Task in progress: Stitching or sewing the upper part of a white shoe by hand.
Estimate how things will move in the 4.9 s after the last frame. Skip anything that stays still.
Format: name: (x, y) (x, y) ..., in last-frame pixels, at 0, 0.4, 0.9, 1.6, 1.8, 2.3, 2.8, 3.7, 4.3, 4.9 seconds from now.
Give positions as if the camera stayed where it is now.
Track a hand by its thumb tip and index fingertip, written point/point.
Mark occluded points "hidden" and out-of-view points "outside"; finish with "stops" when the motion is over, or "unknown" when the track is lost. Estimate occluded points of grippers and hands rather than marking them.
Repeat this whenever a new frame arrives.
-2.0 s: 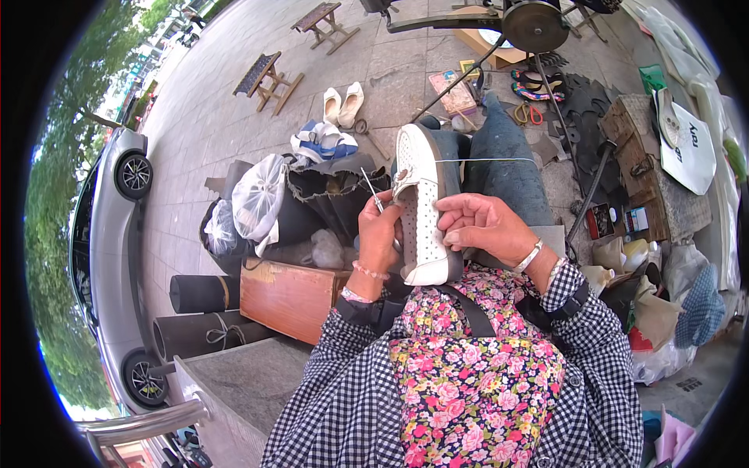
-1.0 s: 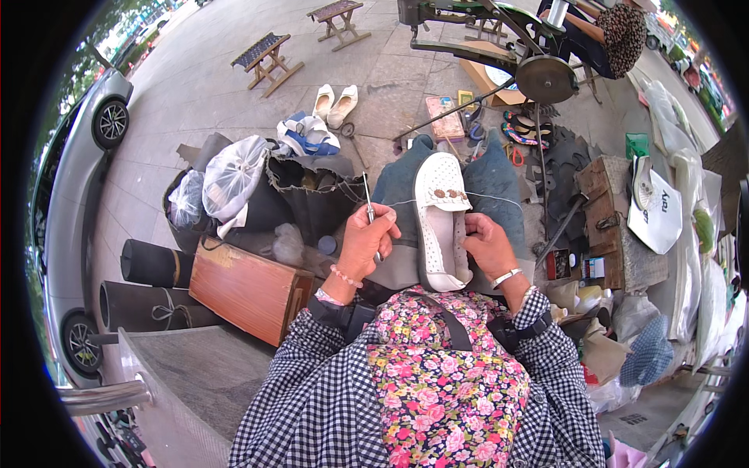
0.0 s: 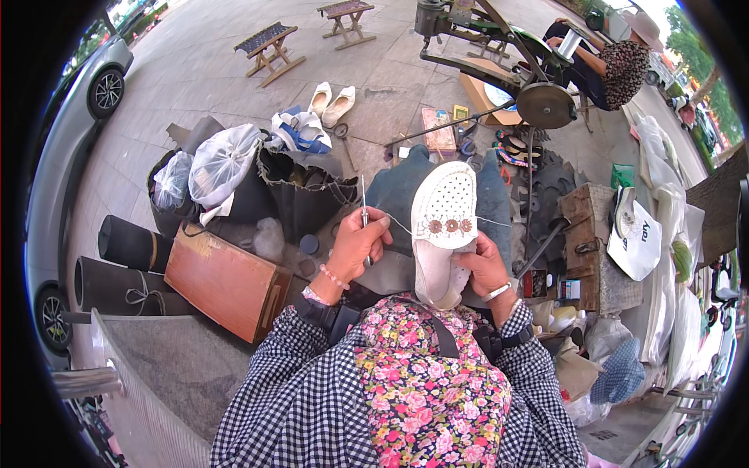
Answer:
white perforated loafer with brown flowers: (444, 233) (440, 231) (422, 240) (408, 255) (408, 256) (409, 255) (409, 254) (406, 264) stops
metal stitching awl: (364, 214) (363, 215) (338, 206) (348, 209) (349, 209) (351, 207) (351, 208) (338, 222) (334, 228) (332, 228)
white sewing thread: (490, 221) (490, 220) (479, 225) (479, 236) (473, 235) (469, 234) (468, 234) (484, 231) (472, 227) hidden
left hand: (386, 218)/(384, 220) (384, 220)/(383, 220) (360, 204)/(361, 203) (377, 214)/(378, 203) (378, 212)/(378, 205) (376, 207)/(377, 204) (375, 210)/(375, 206) (365, 228)/(368, 214) (361, 236)/(364, 220) (359, 237)/(362, 222)
right hand: (455, 260)/(452, 227) (455, 260)/(451, 226) (456, 255)/(451, 219) (475, 248)/(459, 242) (468, 248)/(453, 243) (464, 246)/(449, 244) (462, 247)/(448, 245) (484, 242)/(469, 234) (473, 234)/(460, 230) unknown

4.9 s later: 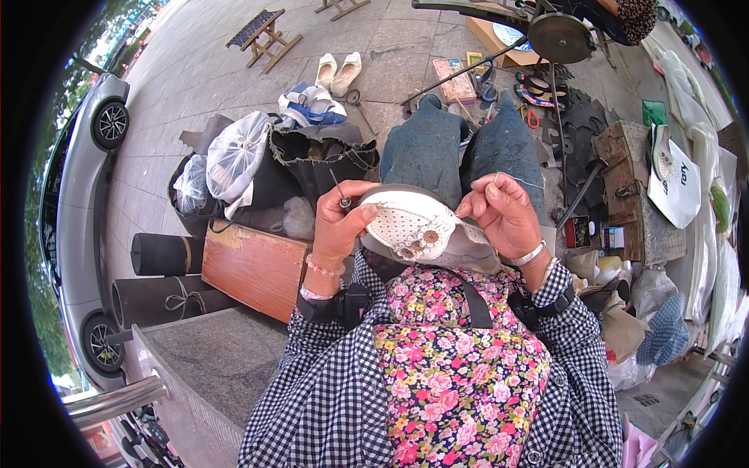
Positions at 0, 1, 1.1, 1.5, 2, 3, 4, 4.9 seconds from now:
white perforated loafer with brown flowers: (424, 230) (423, 234) (423, 234) (423, 229) (423, 228) (423, 230) (422, 225) (431, 213)
metal stitching awl: (344, 200) (345, 202) (345, 202) (345, 198) (345, 197) (345, 198) (347, 190) (360, 167)
white sewing thread: hidden (497, 182) (497, 182) (496, 179) (497, 179) (497, 181) (499, 179) (481, 189)
left hand: (374, 205)/(376, 188) (372, 205)/(375, 188) (373, 205)/(376, 189) (373, 200)/(375, 185) (372, 199)/(376, 184) (374, 204)/(376, 185) (372, 191)/(376, 177) (383, 166)/(388, 158)

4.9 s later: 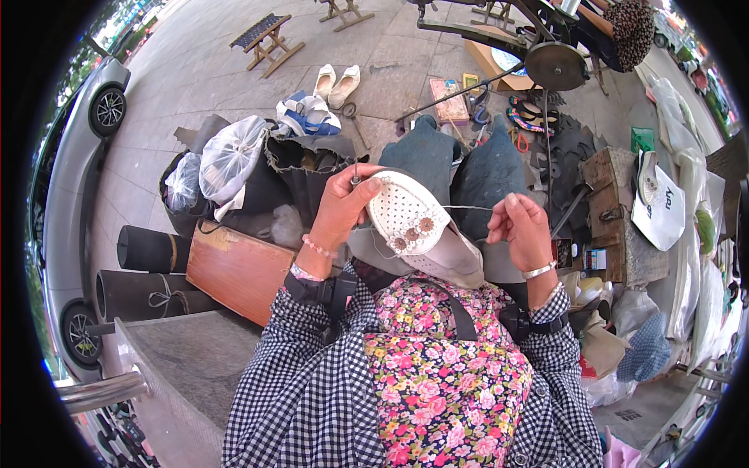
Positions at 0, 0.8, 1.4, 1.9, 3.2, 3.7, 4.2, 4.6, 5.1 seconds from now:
white perforated loafer with brown flowers: (421, 228) (423, 216) (424, 213) (431, 213) (429, 212) (428, 214) (456, 208) (464, 212) (469, 216)
metal stitching awl: (356, 179) (366, 164) (365, 171) (369, 162) (410, 246) (409, 248) hidden hidden hidden
white sewing thread: (470, 208) (504, 196) stops
left hand: (379, 180)/(383, 173) (387, 160)/(390, 161) (381, 170)/(386, 168) (372, 174)/(369, 152) (408, 255)/(419, 230) (409, 258)/(417, 234) (437, 207)/(447, 198) (454, 192)/(459, 189) (454, 191)/(457, 187)
right hand: (507, 200)/(496, 209) (459, 224)/(457, 207) (445, 236)/(442, 208) (457, 220)/(452, 192) (455, 203)/(451, 187) (457, 201)/(451, 190) (480, 193)/(476, 188) (487, 191)/(481, 188) (488, 187)/(483, 184)

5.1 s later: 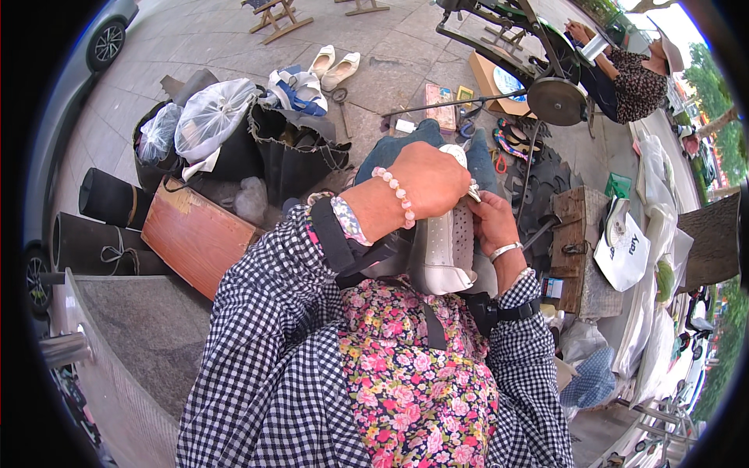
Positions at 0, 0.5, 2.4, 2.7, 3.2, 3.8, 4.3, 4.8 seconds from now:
white perforated loafer with brown flowers: (446, 222) (447, 219) (427, 218) (422, 214) stops
left hand: (440, 194)/(442, 191) (436, 189)/(441, 186) (402, 226)/(415, 215) (394, 229)/(408, 220) (388, 226)/(404, 215) (393, 222)/(402, 215) stops
right hand: (468, 198)/(463, 194) (469, 196)/(462, 188) (446, 222)/(454, 210) (441, 231)/(454, 213) (444, 224)/(453, 208) (444, 219)/(452, 209) (442, 225)/(451, 210) (443, 219)/(456, 205)

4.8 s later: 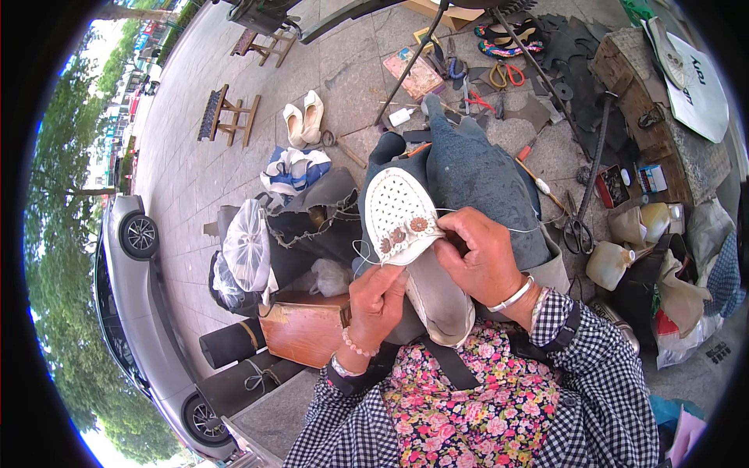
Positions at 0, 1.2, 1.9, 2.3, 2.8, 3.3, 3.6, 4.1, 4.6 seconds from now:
white perforated loafer with brown flowers: (415, 250) (439, 237) (442, 236) (441, 232) (440, 231) (440, 231) (440, 230) (437, 229) (429, 232)
left hand: (403, 274)/(402, 262) (401, 248)/(410, 226) (398, 246)/(401, 241) (396, 241)/(401, 237) (397, 239)/(400, 232) (399, 238)/(403, 231) (399, 237)/(403, 229) (400, 237)/(403, 230) (402, 241)/(415, 229)
right hand: (444, 244)/(444, 225) (452, 191)/(446, 193) (453, 182)/(444, 182) (451, 180)/(443, 179) (449, 179)/(442, 180) (451, 180)/(443, 180) (450, 179)/(443, 180) (449, 179)/(443, 181) (450, 210)/(450, 198)

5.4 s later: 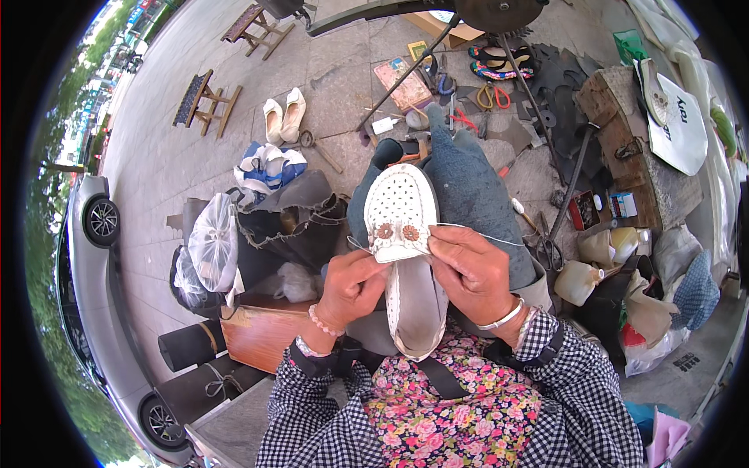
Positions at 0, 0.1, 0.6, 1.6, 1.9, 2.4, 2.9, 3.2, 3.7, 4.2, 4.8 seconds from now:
white perforated loafer with brown flowers: (407, 256) (407, 258) (412, 251) (437, 237) (439, 229) (436, 228) (435, 228) (422, 235) (385, 274) (375, 274) (378, 266)
left hand: (383, 271)/(392, 257) (382, 273)/(392, 260) (381, 271)/(396, 252) (387, 248)/(400, 233) (395, 240)/(400, 233) (397, 235)/(403, 227) (397, 233)/(404, 226) (391, 240)/(403, 229) (369, 289)/(375, 277) (361, 290)/(363, 278) (347, 294)/(358, 270)
right hand: (436, 260)/(432, 242) (438, 259)/(435, 243) (443, 244)/(443, 227) (455, 188)/(452, 192) (454, 181)/(451, 187) (451, 180)/(449, 184) (450, 179)/(448, 185) (446, 202)/(442, 197) (413, 279)/(405, 264) (404, 270)/(393, 257) (408, 252)/(403, 231)

